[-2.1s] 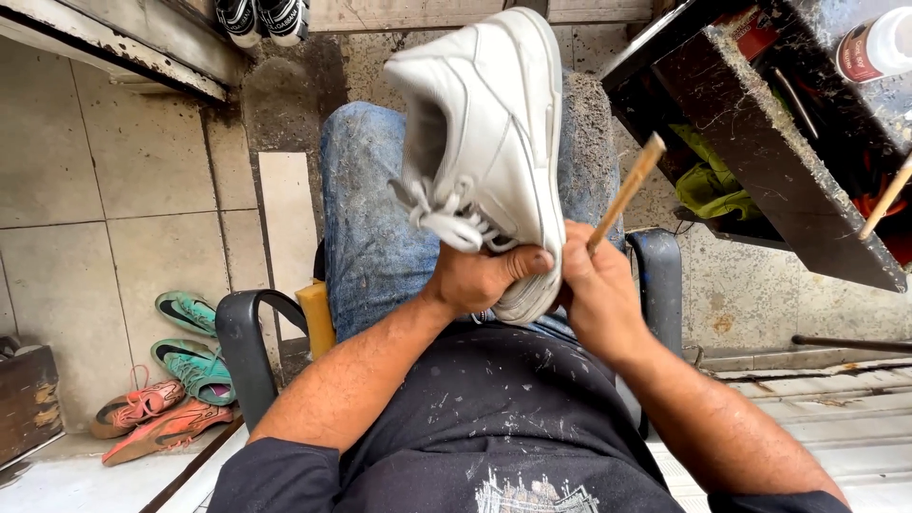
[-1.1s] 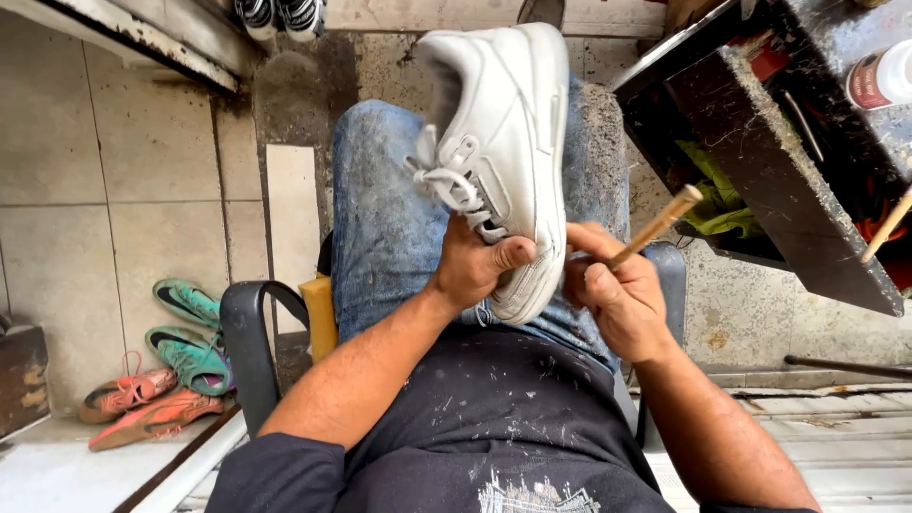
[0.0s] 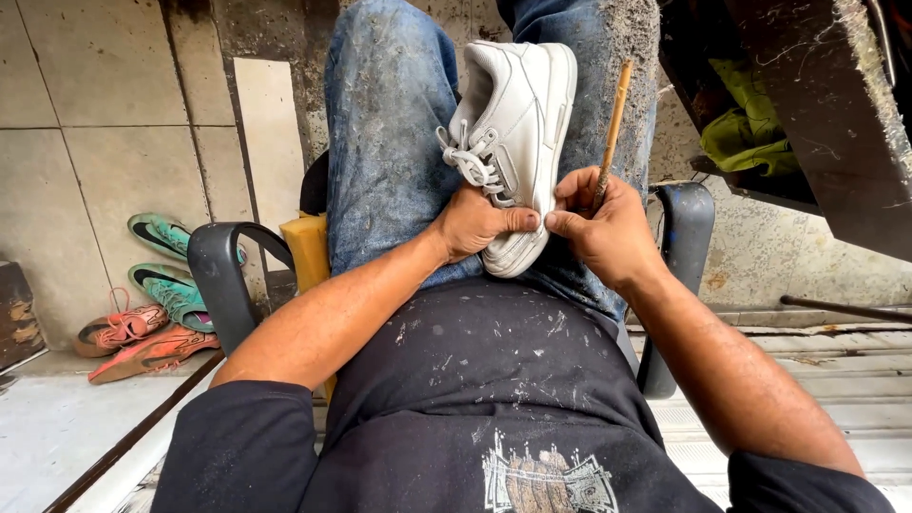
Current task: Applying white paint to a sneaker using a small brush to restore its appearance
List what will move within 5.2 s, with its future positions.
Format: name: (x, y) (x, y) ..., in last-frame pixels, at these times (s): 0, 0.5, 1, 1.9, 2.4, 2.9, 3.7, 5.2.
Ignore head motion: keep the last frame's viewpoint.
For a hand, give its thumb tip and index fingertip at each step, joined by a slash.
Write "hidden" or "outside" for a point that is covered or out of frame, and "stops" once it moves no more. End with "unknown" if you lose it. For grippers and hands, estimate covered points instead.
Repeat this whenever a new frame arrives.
white sneaker: (516, 150) (518, 146) (544, 154) (608, 201) (574, 171) (532, 212) (560, 186) (603, 158)
small wooden-handled paintbrush: (610, 145) (612, 165) (738, 93) (711, 94) (659, 158) (637, 176) (723, 75) outside
left hand: (552, 214)/(542, 179) (548, 212)/(522, 157) (555, 251)/(561, 183) (588, 262)/(603, 210) (498, 283)/(446, 61) (559, 139)/(469, 15) (610, 146)/outside (661, 89)/outside
right hand: (544, 215)/(557, 195) (552, 234)/(558, 198) (631, 173)/(655, 103) (780, 165)/(620, 142) (613, 296)/(580, 190) (574, 268)/(561, 176) (631, 121)/(639, 101) outside

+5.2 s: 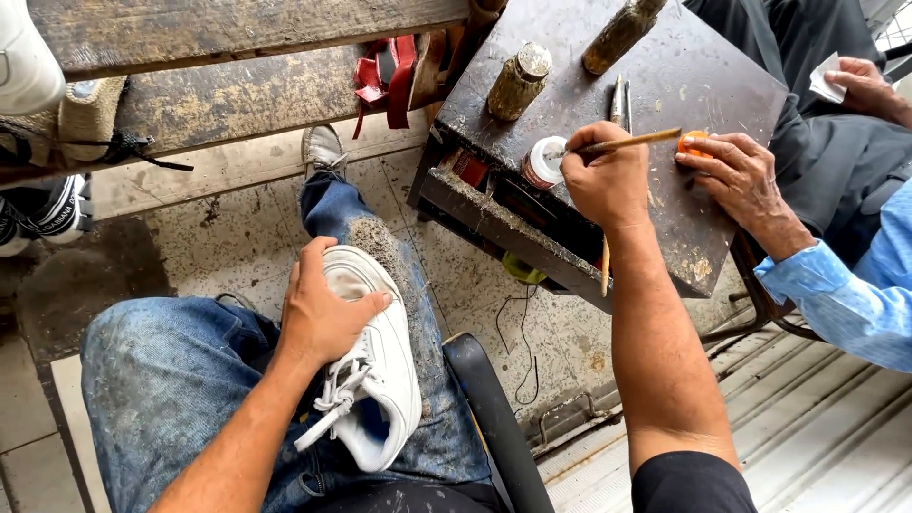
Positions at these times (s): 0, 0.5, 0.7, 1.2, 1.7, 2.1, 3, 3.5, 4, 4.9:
white sneaker: (370, 356) (371, 345) (372, 341) (371, 332) (372, 334) (374, 334) (373, 336) (374, 338) (366, 342) (374, 346)
small wooden-handled paintbrush: (616, 144) (660, 145) (635, 152) (500, 291) (456, 324) (455, 335) (457, 330) (458, 330) (506, 314) (447, 352)
left hand: (386, 295)/(335, 237) (380, 282)/(323, 226) (379, 280)/(327, 220) (383, 283)/(337, 219) (386, 282)/(338, 221) (388, 282)/(340, 223) (389, 285)/(340, 225) (389, 286)/(340, 224) (386, 308)/(322, 227) (393, 305)/(333, 225)
right hand: (574, 154)/(569, 150) (607, 141)/(623, 140) (596, 151)/(611, 151) (436, 283)/(448, 281) (407, 293)/(416, 298) (417, 300)/(414, 317) (412, 302)/(411, 317) (412, 307)/(411, 317) (440, 300)/(448, 312) (406, 314)/(398, 334)

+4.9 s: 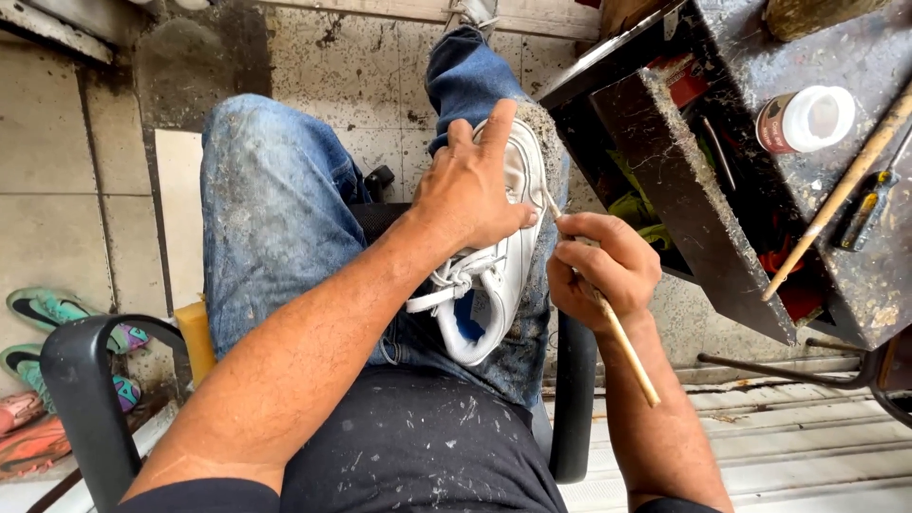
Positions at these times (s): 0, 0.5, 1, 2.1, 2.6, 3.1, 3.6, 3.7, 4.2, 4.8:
small wooden-handled paintbrush: (598, 295) (603, 286) (600, 289) (767, 307) outside outside (885, 197) (796, 245) (633, 273) (639, 205)
left hand: (531, 215)/(508, 96) (532, 217)/(509, 97) (531, 216)/(506, 99) (524, 222)/(500, 129) (527, 201)/(502, 108) (537, 189)/(509, 101) (534, 194)/(518, 106) stops
right hand: (565, 235)/(550, 253) (566, 235)/(558, 247) (566, 234)/(549, 249) (679, 260)/(695, 265) (874, 137)/(875, 125) (872, 116)/(885, 111) (830, 190)/(859, 188) (731, 218)/(756, 227) (591, 231)/(585, 242) (583, 209)/(574, 210)

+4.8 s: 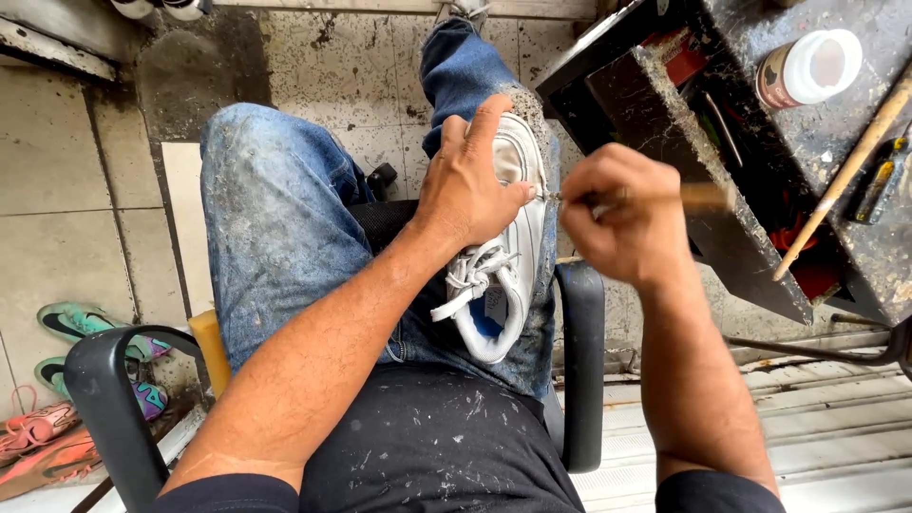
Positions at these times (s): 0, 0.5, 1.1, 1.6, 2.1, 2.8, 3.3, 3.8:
white sneaker: (503, 242) (499, 239) (498, 243) (475, 296) (422, 389) (433, 395) (431, 379) (428, 373)
small wooden-handled paintbrush: (634, 197) (603, 283) (611, 242) (631, 233) (554, 324) (552, 303) (547, 308) (546, 319)
left hand: (532, 192)/(507, 101) (529, 187)/(505, 98) (530, 193)/(507, 101) (528, 245)/(497, 122) (470, 355)/(390, 208) (478, 372)/(410, 236) (467, 379)/(428, 206) (478, 365)/(410, 193)
right hand: (577, 202)/(568, 204) (565, 240)/(567, 253) (567, 213)/(563, 219) (597, 241)/(566, 206) (494, 328)/(447, 319) (504, 312)/(496, 339) (511, 332)/(483, 331) (504, 319)/(467, 308)

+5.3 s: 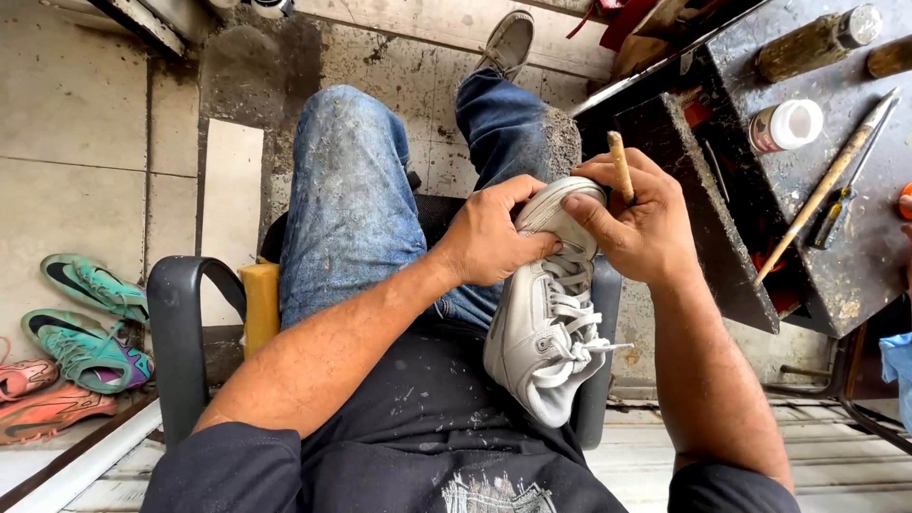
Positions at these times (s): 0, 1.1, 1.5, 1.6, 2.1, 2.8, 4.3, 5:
white sneaker: (550, 299) (561, 292) (573, 270) (553, 244) (536, 165) (559, 150) (557, 147) (567, 155)
small wooden-handled paintbrush: (623, 174) (665, 172) (695, 149) (691, 147) outside outside (730, 239) (720, 253)
left hand: (560, 241)/(555, 202) (577, 260)/(565, 221) (596, 223)/(588, 201) (600, 202)/(589, 189) (598, 178)/(611, 142) (604, 223)/(648, 196) (620, 220)/(626, 201) (620, 219)/(634, 209)
right hand: (568, 197)/(575, 172) (597, 189)/(597, 175) (624, 171)/(628, 166) (625, 167)/(630, 166) outside (865, 115)/(878, 121) (657, 206)/(672, 213) (676, 227)/(677, 226)

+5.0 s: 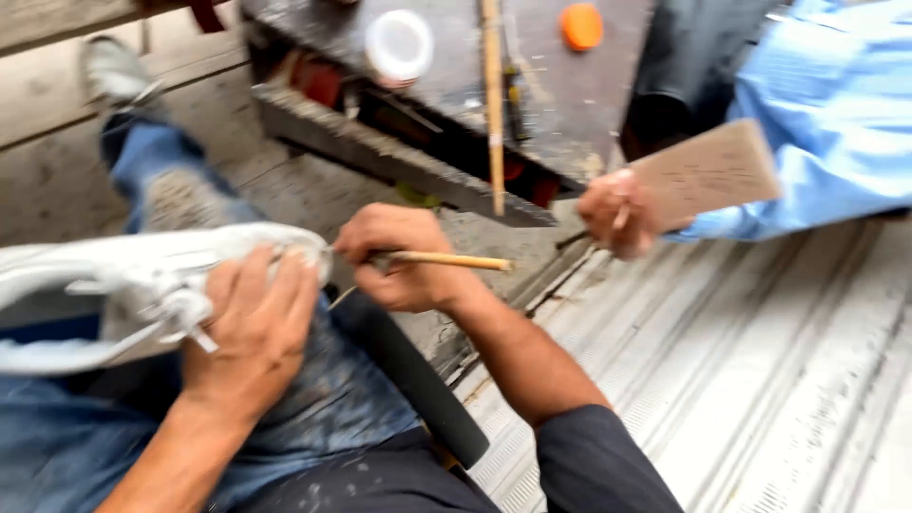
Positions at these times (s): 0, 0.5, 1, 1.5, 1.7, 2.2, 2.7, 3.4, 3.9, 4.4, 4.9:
white sneaker: (150, 292) (169, 285) (134, 293) (157, 265) (153, 264) (160, 264) (162, 263) stops
small wooden-handled paintbrush: (420, 258) (446, 247) (450, 253) (432, 235) (416, 232) (403, 249) (400, 249) (417, 249) (418, 231) (424, 207) (406, 232)
right hand: (359, 262)/(354, 268) (394, 250)/(391, 254) (385, 241)/(390, 250) (345, 234)/(363, 229) (333, 230)/(349, 235) (327, 233)/(334, 252) (325, 235)/(329, 257) (341, 253)/(352, 268) (339, 238)/(355, 248) (342, 223)/(360, 219) (311, 230)/(339, 226)

